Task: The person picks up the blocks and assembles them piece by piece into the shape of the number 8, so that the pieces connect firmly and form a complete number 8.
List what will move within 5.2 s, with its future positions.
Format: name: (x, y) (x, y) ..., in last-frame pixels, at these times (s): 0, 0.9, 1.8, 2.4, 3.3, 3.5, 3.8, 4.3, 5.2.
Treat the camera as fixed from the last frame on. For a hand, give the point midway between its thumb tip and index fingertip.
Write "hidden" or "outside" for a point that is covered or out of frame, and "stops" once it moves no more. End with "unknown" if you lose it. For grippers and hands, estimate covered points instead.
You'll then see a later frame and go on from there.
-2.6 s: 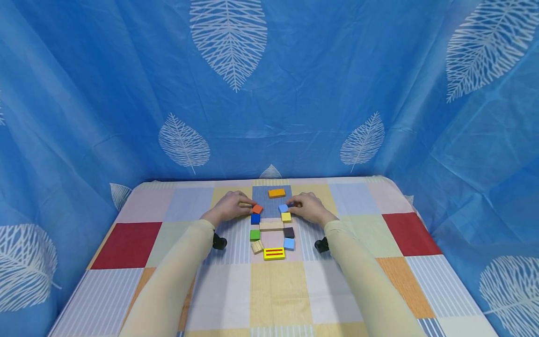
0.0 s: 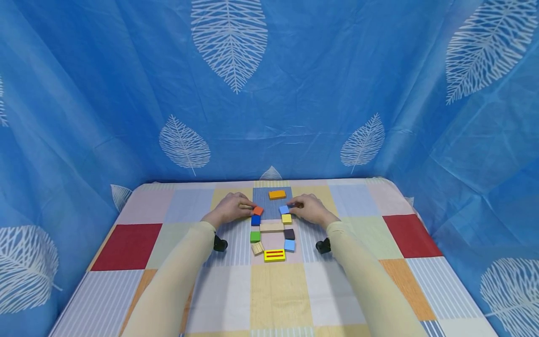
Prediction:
orange rectangular block: (277, 195) (277, 195) (277, 195) (277, 194) (276, 194) (276, 195) (275, 196) (271, 198) (269, 203)
right hand: (290, 208) (289, 199) (285, 194) (285, 194) (285, 195) (285, 195) (284, 197) (280, 199) (278, 204)

